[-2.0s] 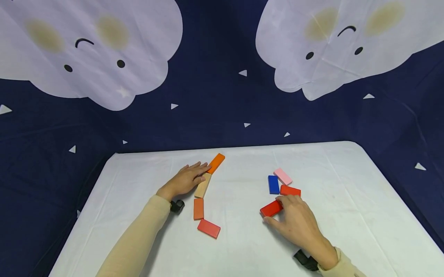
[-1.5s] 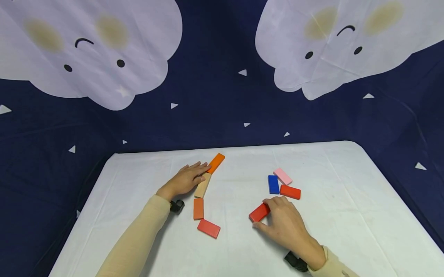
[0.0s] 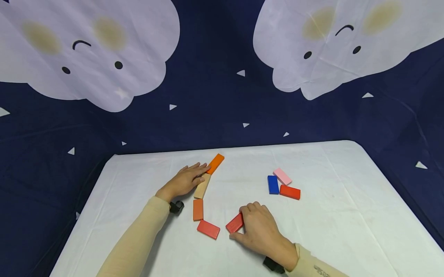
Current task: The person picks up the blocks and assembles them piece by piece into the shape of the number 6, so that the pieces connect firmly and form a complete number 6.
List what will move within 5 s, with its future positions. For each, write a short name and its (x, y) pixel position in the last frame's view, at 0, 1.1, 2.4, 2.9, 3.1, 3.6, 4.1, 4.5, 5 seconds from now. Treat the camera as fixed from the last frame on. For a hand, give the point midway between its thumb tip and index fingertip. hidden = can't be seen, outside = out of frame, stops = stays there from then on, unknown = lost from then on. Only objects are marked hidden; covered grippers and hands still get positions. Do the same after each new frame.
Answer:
right hand: (236, 227) (232, 233) (254, 215) (277, 204) (284, 198) (292, 192) (292, 194) stops

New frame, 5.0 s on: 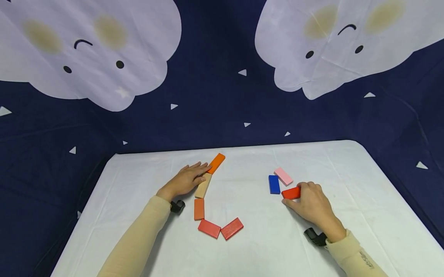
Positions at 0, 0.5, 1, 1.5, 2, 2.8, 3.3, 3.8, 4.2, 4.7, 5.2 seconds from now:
red rectangular block: (292, 193) (289, 192) (282, 193) (270, 197) (258, 201) (247, 209) (246, 210) stops
right hand: (293, 196) (288, 192) (282, 194) (270, 198) (258, 203) (246, 210) (245, 212) (244, 212) (244, 213) (244, 214) (254, 203)

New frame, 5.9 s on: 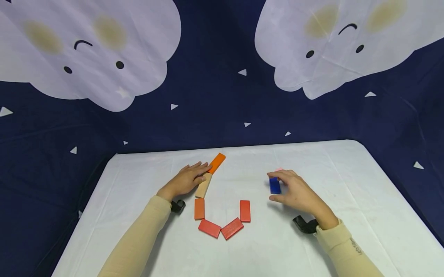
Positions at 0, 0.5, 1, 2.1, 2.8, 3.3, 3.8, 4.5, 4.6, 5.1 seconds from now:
blue rectangular block: (275, 185) (275, 185) (274, 183) (270, 184) (263, 184) (256, 182) (250, 185) (243, 189) stops
right hand: (270, 187) (274, 182) (273, 183) (269, 184) (262, 184) (256, 183) (249, 186) (243, 189) stops

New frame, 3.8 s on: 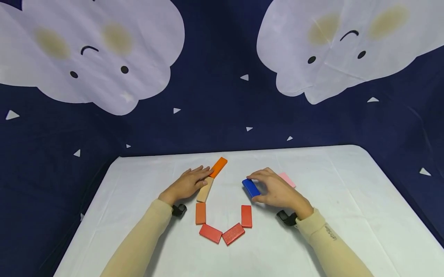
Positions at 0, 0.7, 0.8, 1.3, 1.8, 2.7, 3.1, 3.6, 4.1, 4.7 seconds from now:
blue rectangular block: (251, 189) (244, 192) (244, 193) (242, 194) stops
right hand: (250, 190) (244, 193) (243, 194) (241, 195) (240, 196) (240, 198) (241, 197) (247, 190) (259, 186) (276, 182)

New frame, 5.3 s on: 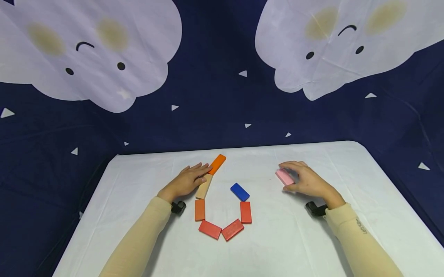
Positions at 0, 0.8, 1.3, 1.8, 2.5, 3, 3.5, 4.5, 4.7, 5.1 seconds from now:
pink rectangular block: (284, 177) (284, 178) (284, 178) (283, 177) (273, 176) (262, 179) (252, 182) (230, 184) (226, 185) (220, 188)
right hand: (282, 178) (285, 178) (285, 177) (283, 177) (273, 178) (262, 181) (252, 184) (230, 187) (225, 188) (220, 193)

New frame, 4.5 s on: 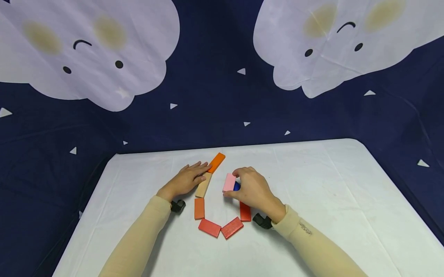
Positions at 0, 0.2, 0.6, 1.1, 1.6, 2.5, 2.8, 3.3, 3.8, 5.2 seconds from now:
pink rectangular block: (230, 182) (225, 183) (219, 187) (215, 193) stops
right hand: (229, 186) (225, 187) (219, 192) (215, 196) (213, 195) (215, 196) (214, 197) (215, 195) (234, 181) (236, 191)

